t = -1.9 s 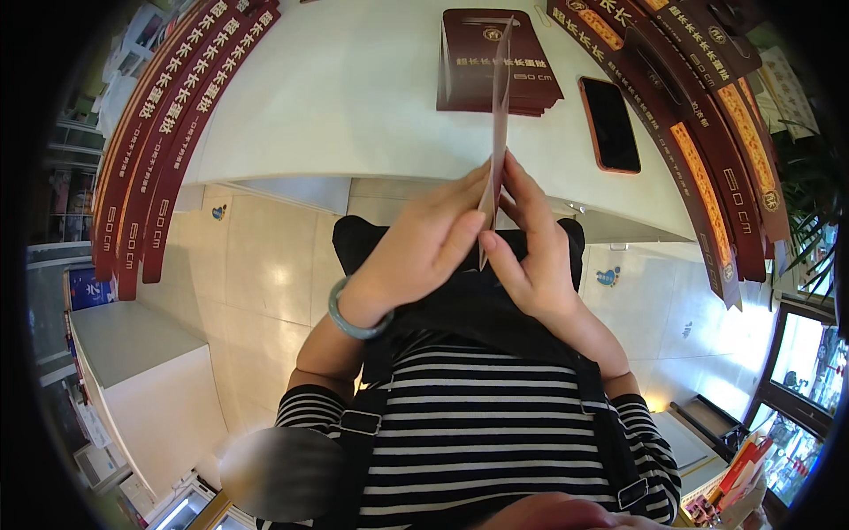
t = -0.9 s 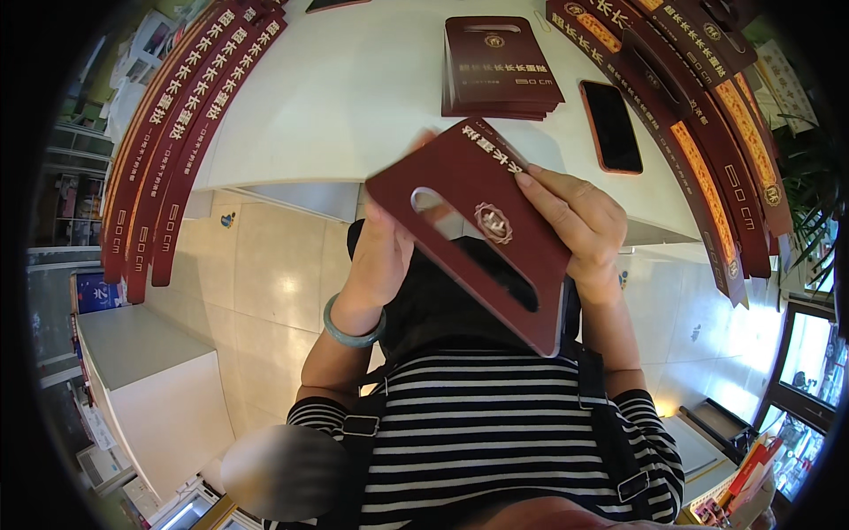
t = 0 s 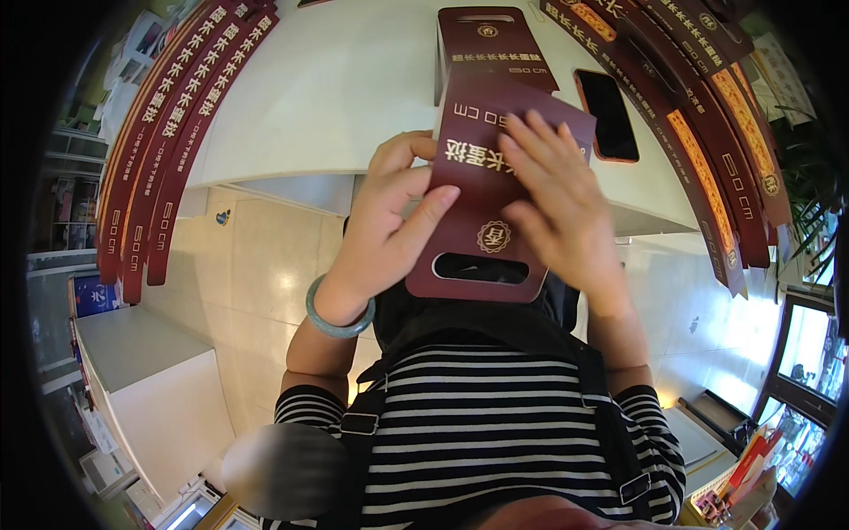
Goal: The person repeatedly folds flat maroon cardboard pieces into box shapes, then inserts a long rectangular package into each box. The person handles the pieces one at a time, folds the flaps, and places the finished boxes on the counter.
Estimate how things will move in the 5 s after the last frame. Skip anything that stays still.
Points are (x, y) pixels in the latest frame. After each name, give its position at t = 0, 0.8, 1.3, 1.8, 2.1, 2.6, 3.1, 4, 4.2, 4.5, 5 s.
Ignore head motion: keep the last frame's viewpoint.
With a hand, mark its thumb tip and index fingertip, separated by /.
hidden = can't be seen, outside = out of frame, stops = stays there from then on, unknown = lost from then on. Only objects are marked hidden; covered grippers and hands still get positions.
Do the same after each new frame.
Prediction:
maroon cardboard handle sleeve: (494, 192) (526, 179) (491, 190) (490, 200) (491, 172) (493, 163) (505, 215) (474, 173) (467, 151) (455, 153) (460, 171)
left hand: (449, 191)/(459, 178) (440, 214)/(426, 119) (441, 209)/(435, 186) (432, 224)/(428, 186) (438, 191)/(429, 159) (437, 167)/(431, 134) (449, 212)/(490, 214) (451, 204)/(471, 187) (446, 199)/(458, 176) (428, 195)/(438, 173) (431, 209)/(446, 186)
right hand: (520, 192)/(506, 142) (530, 205)/(524, 172) (543, 199)/(558, 205) (543, 196)/(559, 198) (545, 177)/(556, 186) (552, 171)/(558, 158) (563, 187)/(562, 170) (537, 161)/(585, 99) (497, 188)/(562, 122) (525, 188)/(547, 117) (528, 207)/(524, 147)

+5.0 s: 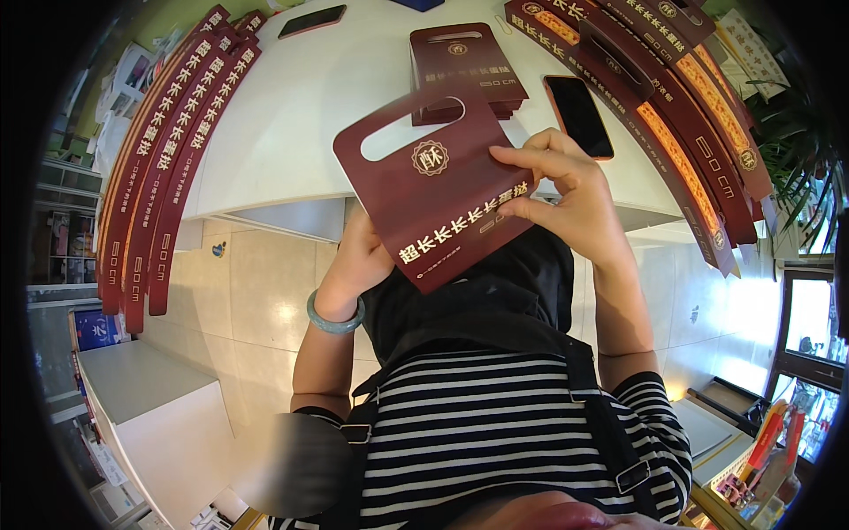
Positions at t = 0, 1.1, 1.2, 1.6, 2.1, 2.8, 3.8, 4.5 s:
maroon cardboard handle sleeve: (438, 185) (475, 184) (476, 192) (463, 205) (446, 181) (486, 188) (461, 192) (397, 142)
left hand: (415, 224)/(427, 201) (398, 202)/(390, 197) (398, 208)/(389, 200) (428, 222)/(426, 209) (428, 177)/(420, 155) (454, 191)/(400, 137) (443, 200)/(435, 163) (233, 154)/(221, 134)
right hand: (505, 212)/(494, 157) (545, 189)/(600, 123) (543, 190)/(558, 155) (511, 204)/(522, 188) (483, 212)/(491, 175) (507, 202)/(521, 188) (480, 213)/(504, 164) (419, 167)/(420, 150)

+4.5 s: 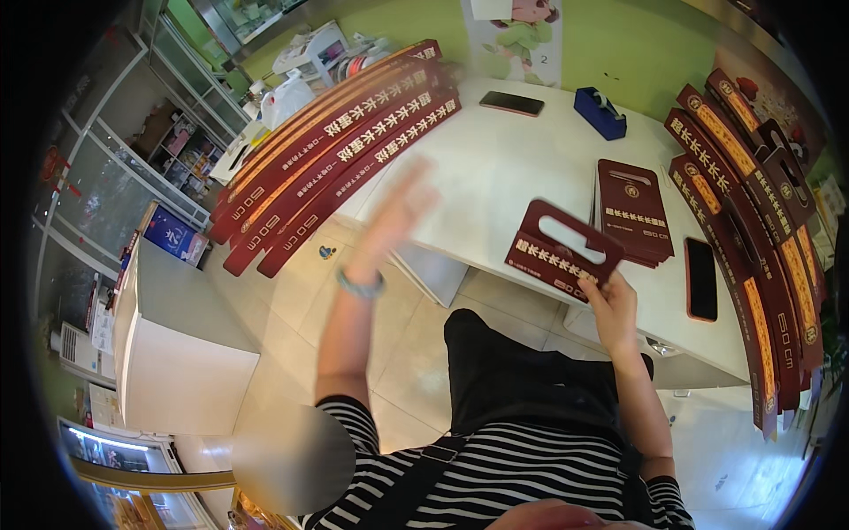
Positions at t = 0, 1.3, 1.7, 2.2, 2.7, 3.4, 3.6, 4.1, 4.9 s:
maroon cardboard handle sleeve: (562, 252) hidden (548, 228) (538, 210) (574, 230) (609, 296) (547, 228) (808, 181) (778, 159)
long maroon egg tart box: (325, 122) (598, 267) (635, 334) (645, 347) (651, 361) (650, 350) (628, 323) (827, 240) (777, 184)
left hand: (426, 191)/(420, 167) (521, 192)/(540, 157) (625, 288)/(607, 248) (512, 196)/(516, 204) (534, 197)/(535, 201) (586, 267)/(575, 233) (515, 214)/(537, 200) (569, 248)/(579, 215) (507, 290)/(512, 255)
right hand: (579, 282)/(582, 268) (644, 414)/(633, 330) (623, 385)/(655, 306) (635, 381)/(669, 317) (639, 397)/(660, 331) (636, 377)/(691, 315) (649, 399)/(692, 349) unknown

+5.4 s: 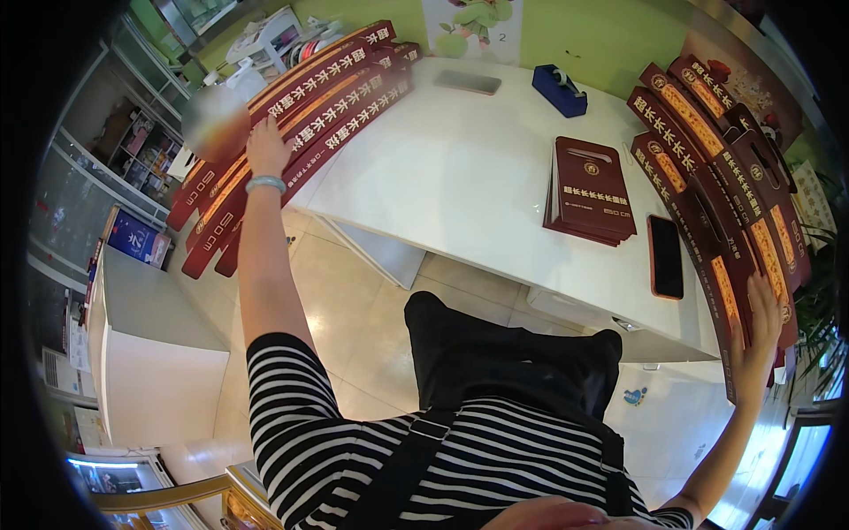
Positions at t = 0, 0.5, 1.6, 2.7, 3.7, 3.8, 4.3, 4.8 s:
maroon cardboard handle sleeve: (592, 187) (592, 189) (606, 251) (559, 341) (574, 345) (572, 352) (586, 328) (605, 322)
long maroon egg tart box: (285, 106) (356, 132) (422, 157) stops
left hand: (294, 142)/(275, 115) (356, 155)/(343, 117) (578, 315)/(589, 284) (528, 295)/(550, 256) (562, 312)/(559, 289) (546, 315)/(554, 302) (557, 307)/(567, 258) (561, 306)/(562, 288)
right hand: (746, 314)/(755, 276) (607, 244)/(608, 212) (583, 327)/(623, 266) (587, 341)/(588, 310) (576, 343)/(583, 322) (579, 344)/(583, 325) (620, 335)/(606, 336) (633, 338)/(640, 329)

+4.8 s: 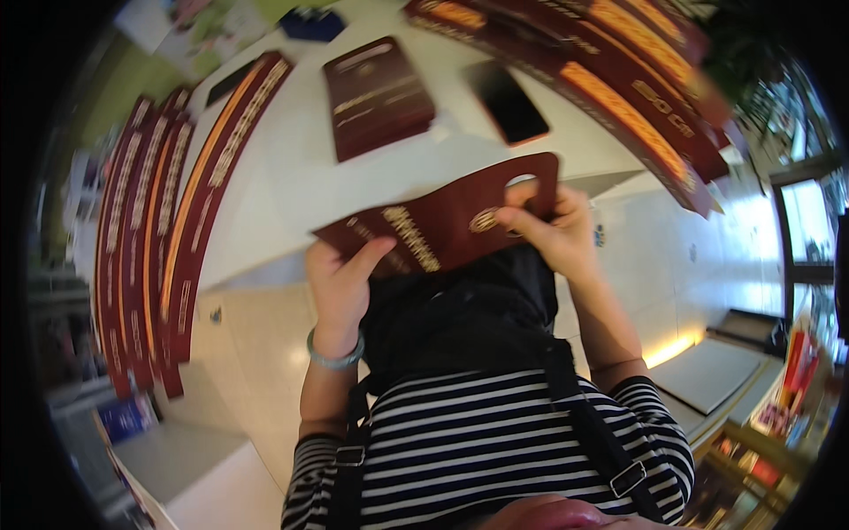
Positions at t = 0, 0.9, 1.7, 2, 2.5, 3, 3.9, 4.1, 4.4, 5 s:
maroon cardboard handle sleeve: (444, 223) (412, 209) (436, 213) (436, 215) (434, 228) (387, 191) (327, 183) (327, 183) (356, 167) (289, 165)
long maroon egg tart box: (212, 185) (212, 185) (212, 185) (212, 185) (212, 185) (212, 185) (270, 151) (523, 101) (603, 124) (521, 221)
left hand: (386, 240)/(375, 221) (378, 218)/(372, 196) (426, 262)/(332, 209) (431, 281)/(363, 203) (407, 263)/(379, 212) (338, 214)/(337, 207) (287, 229)/(243, 170) (427, 228)/(352, 136) (313, 189)/(308, 187) (242, 184)/(265, 176)
right hand: (495, 214)/(498, 199) (442, 258)/(440, 211) (449, 227)/(454, 210) (437, 246)/(440, 232) (431, 249)/(435, 236) (429, 230)/(425, 207) (377, 236)/(390, 69) (488, 146)/(500, 43) (596, 223)/(635, 115) (553, 263)/(547, 191)

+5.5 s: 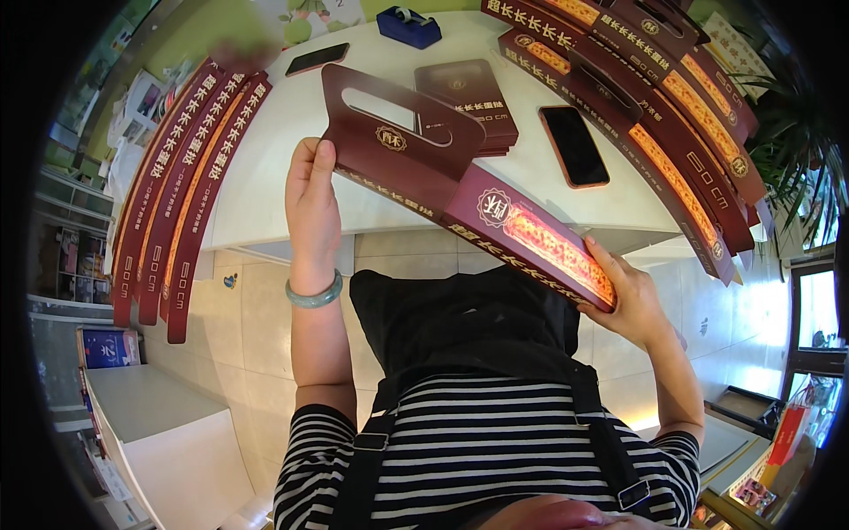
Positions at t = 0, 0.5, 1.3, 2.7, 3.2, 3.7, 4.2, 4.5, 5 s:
maroon cardboard handle sleeve: (398, 146) (462, 184) outside (572, 89) (594, 132) (563, 117) (520, 76) (527, 77) (515, 67)
long maroon egg tart box: (557, 258) (536, 248) (657, 29) (617, 119) (645, 147) (623, 143) (583, 121) (577, 120) (568, 122)
maroon cardboard handle sleeve: (467, 97) (467, 97) (467, 97) (405, 132) (363, 127) stops
long maroon egg tart box: hidden (659, 69) (659, 69) (659, 69) (659, 69) (659, 69) (659, 69) (659, 69) (658, 89)
left hand: (326, 142)/(337, 150) (399, 159)/(358, 123) (432, 150)/(428, 111) (388, 160)/(387, 140) (424, 139)/(415, 109) (562, 207)/(567, 162) (521, 231)/(507, 174) (549, 156)/(517, 121) (570, 69)/(522, 74)
right hand: (586, 307)/(588, 236) (553, 298)/(589, 210) (692, 92)/(708, 47) (598, 130)/(601, 90) (626, 150)/(635, 101) (590, 129)/(591, 81) (538, 92)/(549, 73) (551, 78)/(564, 67) (699, 142)/(713, 141)

